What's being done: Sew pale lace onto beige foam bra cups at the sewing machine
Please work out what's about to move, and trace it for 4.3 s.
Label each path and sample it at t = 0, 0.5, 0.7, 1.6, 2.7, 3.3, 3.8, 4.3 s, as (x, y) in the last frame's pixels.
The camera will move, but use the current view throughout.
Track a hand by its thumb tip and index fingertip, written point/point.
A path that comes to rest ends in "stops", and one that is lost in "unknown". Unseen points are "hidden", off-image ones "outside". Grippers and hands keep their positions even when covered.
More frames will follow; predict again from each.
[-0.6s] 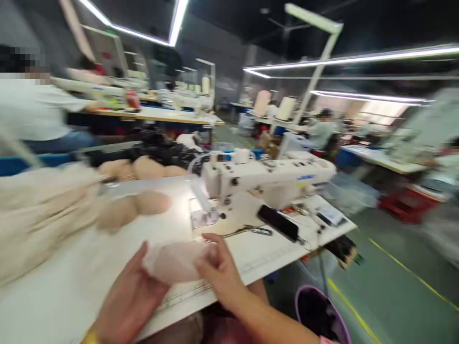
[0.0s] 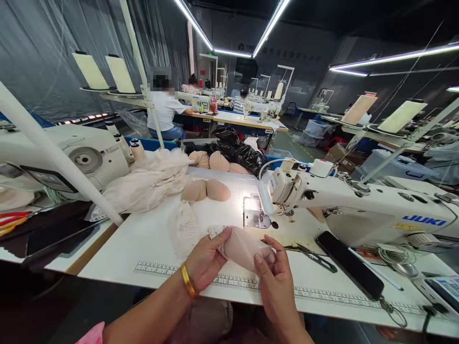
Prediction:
beige foam bra cup with pale lace: (244, 248) (245, 247) (244, 242) (258, 254) (260, 246) (261, 238) (263, 233) (267, 228)
left hand: (233, 225)/(236, 228) (240, 228)/(243, 231) (244, 229)/(247, 229) (248, 243)/(245, 247) (246, 230)/(246, 235) (242, 222)/(245, 229) (249, 215)/(248, 225) (257, 219)/(253, 226)
right hand: (259, 252)/(265, 237) (256, 253)/(265, 236) (255, 262)/(267, 232) unknown

